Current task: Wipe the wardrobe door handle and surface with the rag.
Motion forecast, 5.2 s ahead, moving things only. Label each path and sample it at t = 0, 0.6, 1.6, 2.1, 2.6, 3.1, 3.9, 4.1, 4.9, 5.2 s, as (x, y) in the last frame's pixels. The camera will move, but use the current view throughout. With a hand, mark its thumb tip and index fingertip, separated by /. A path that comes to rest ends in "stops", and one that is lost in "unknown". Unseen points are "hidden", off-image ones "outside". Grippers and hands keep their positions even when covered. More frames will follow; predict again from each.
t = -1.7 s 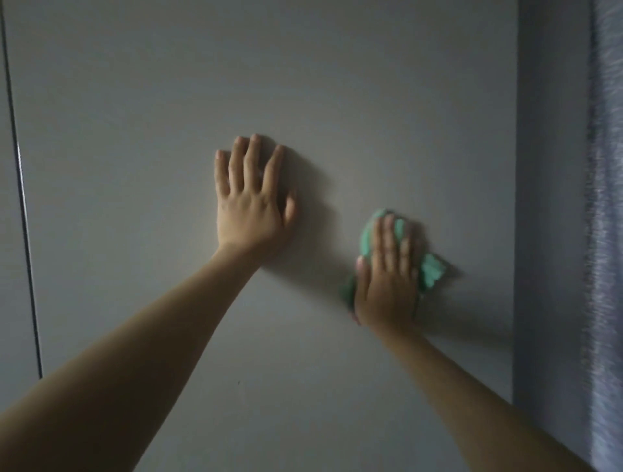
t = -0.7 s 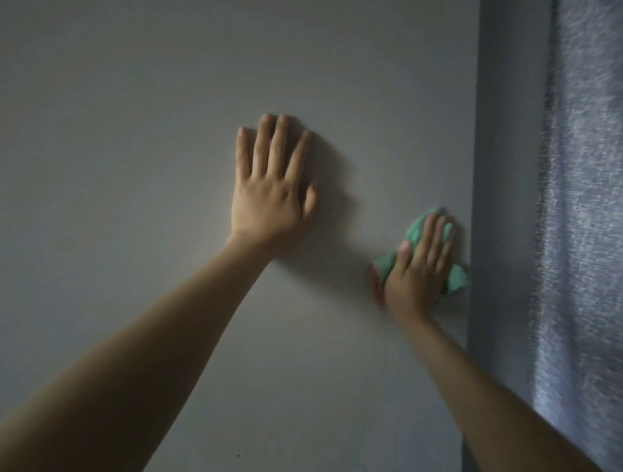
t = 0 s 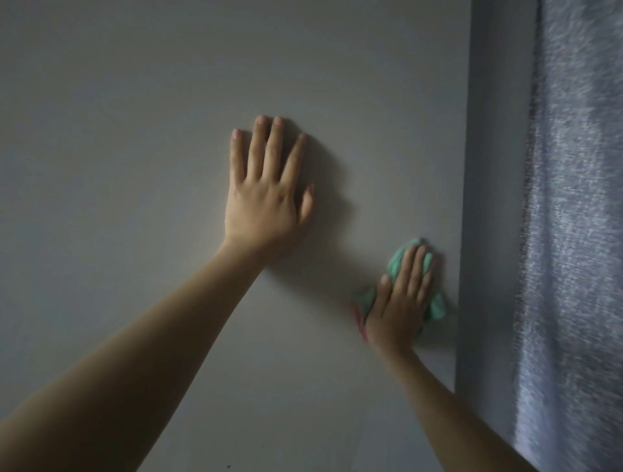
green and pink cleaning rag: (401, 290) (405, 303) (315, 318) (269, 332) (203, 358) (177, 348) (71, 318) (38, 413) outside outside
left hand: (307, 183)/(294, 134) (240, 234)/(228, 189) (240, 237)/(225, 192) (161, 254)/(151, 207) (95, 248)/(76, 192) (93, 248)/(78, 194) outside outside outside outside
right hand: (392, 271)/(414, 250) (387, 288)/(402, 258) (280, 310)/(297, 268) (232, 328)/(238, 279) (159, 356)/(164, 302) (135, 342)/(146, 291) (24, 307)/(45, 248) outside outside outside

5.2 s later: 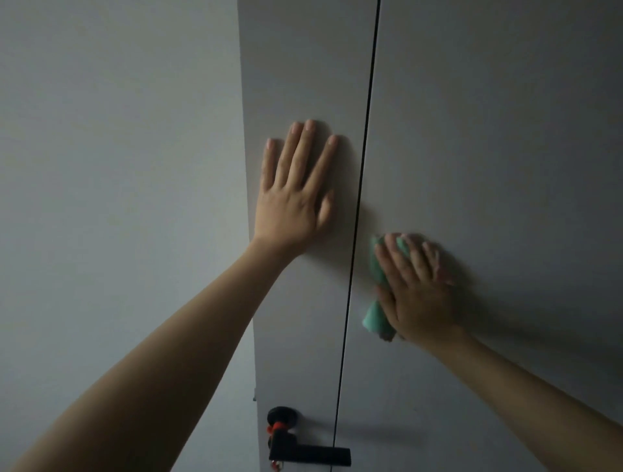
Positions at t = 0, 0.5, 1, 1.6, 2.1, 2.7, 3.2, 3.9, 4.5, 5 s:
green and pink cleaning rag: (403, 287) (375, 285) (358, 297) (372, 332) (390, 364) (509, 316) (555, 304) outside outside outside
left hand: (330, 186)/(327, 137) (292, 246)/(273, 208) (292, 266)/(241, 245) (285, 282)/(258, 285) (286, 283)/(236, 289) (383, 249)/(335, 236) (436, 227)/(375, 231) (541, 196)/(483, 178) (562, 207)/(517, 175) outside
right hand: (374, 273)/(375, 235) (346, 271)/(352, 234) (325, 289)/(331, 249) (346, 324)/(342, 290) (372, 358)/(346, 335) (476, 309)/(452, 282) (533, 302)/(499, 285) (617, 206)/(613, 163) (622, 293)/(609, 260) outside

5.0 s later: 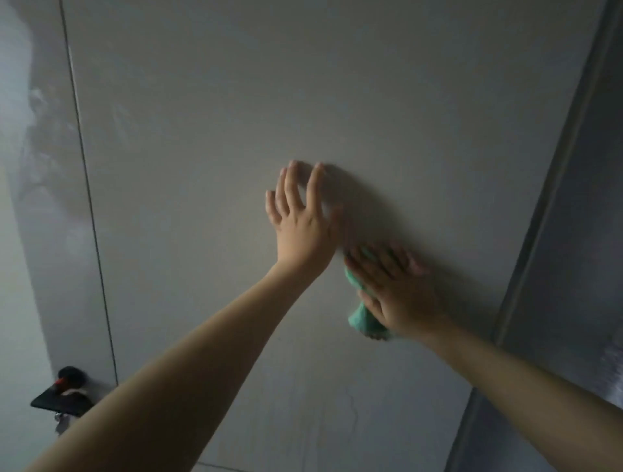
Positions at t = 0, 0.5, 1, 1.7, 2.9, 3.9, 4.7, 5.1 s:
green and pink cleaning rag: (382, 292) (403, 338) (418, 344) (419, 313) (363, 337) (317, 328) (264, 350) (245, 352)
left hand: (337, 201)/(318, 162) (364, 219)/(352, 184) (363, 224)/(350, 187) (361, 238)/(354, 203) (281, 325)/(277, 289) (242, 375)/(233, 337) (147, 385)/(134, 354) (115, 382)/(102, 408)
right hand: (362, 279)/(350, 247) (381, 325)/(372, 295) (397, 330)/(396, 297) (399, 297)/(416, 268) (346, 322)/(348, 292) (290, 328)/(302, 290) (237, 350)/(242, 317) (219, 350)/(224, 316)

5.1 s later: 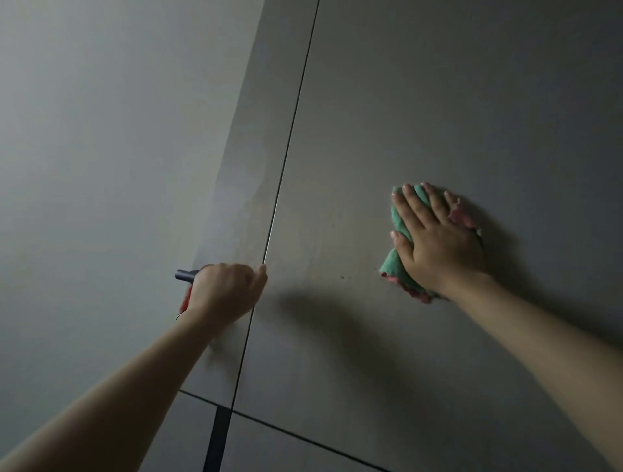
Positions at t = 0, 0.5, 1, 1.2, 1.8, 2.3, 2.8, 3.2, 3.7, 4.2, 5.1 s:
green and pink cleaning rag: (426, 243) (368, 275) (355, 287) (347, 264) (347, 292) (328, 303) (334, 282) (333, 338) (360, 320) (359, 301) (316, 288)
left hand: (264, 261)/(239, 293) (261, 259)/(247, 285) (251, 271)/(241, 295) (250, 270)/(240, 296) (258, 266)/(247, 287) (256, 272)/(247, 295) stops
right hand: (396, 229)/(402, 194) (341, 273)/(327, 244) (326, 286)/(313, 256) (317, 260)/(317, 228) (317, 294)/(309, 259) (297, 307)/(285, 277) (306, 285)/(299, 253) (307, 339)/(290, 308) (333, 321)/(316, 283) (327, 297)/(322, 260) (288, 286)/(281, 256)

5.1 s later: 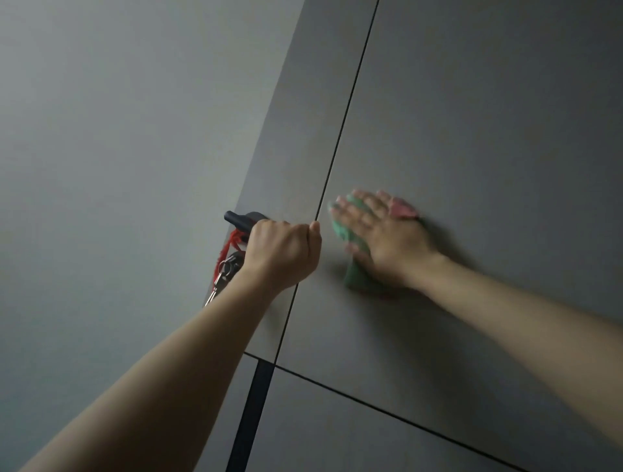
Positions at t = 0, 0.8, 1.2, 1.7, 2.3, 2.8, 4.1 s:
green and pink cleaning rag: (374, 245) (379, 256) (425, 308) (499, 341) outside outside outside
left hand: (314, 221)/(297, 252) (309, 219)/(291, 249) (310, 222)/(290, 251) (314, 212)/(300, 238) (477, 204)/(451, 163) (483, 200)/(452, 163) (584, 238)/(521, 191)
right hand: (345, 240)/(335, 209) (351, 250)/(341, 220) (396, 300)/(383, 261) (465, 326)/(451, 281) outside outside outside

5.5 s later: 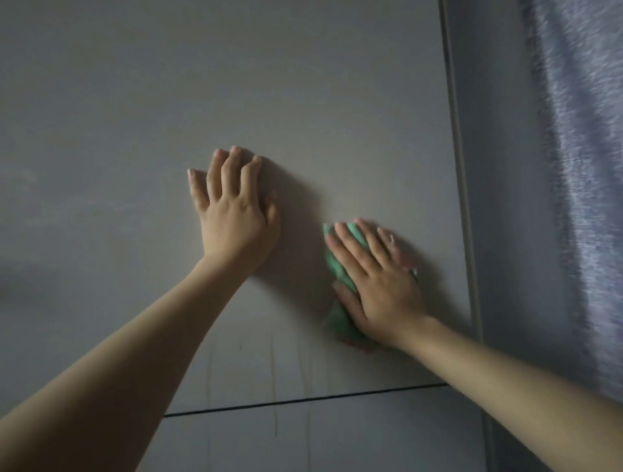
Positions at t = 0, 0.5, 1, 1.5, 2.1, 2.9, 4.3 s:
green and pink cleaning rag: (366, 284) (361, 267) (378, 308) (425, 331) (423, 349) (393, 354) (191, 449)
left hand: (269, 193)/(252, 157) (268, 195)/(251, 157) (277, 197)/(251, 157) (331, 220)/(310, 174) (331, 222)/(309, 176) (296, 225)/(282, 193) outside
right hand: (333, 274)/(330, 229) (330, 257)/(324, 214) (349, 291)/(355, 249) (402, 306)/(418, 269) (395, 327)/(402, 285) (361, 334)/(358, 288) (149, 459)/(122, 412)

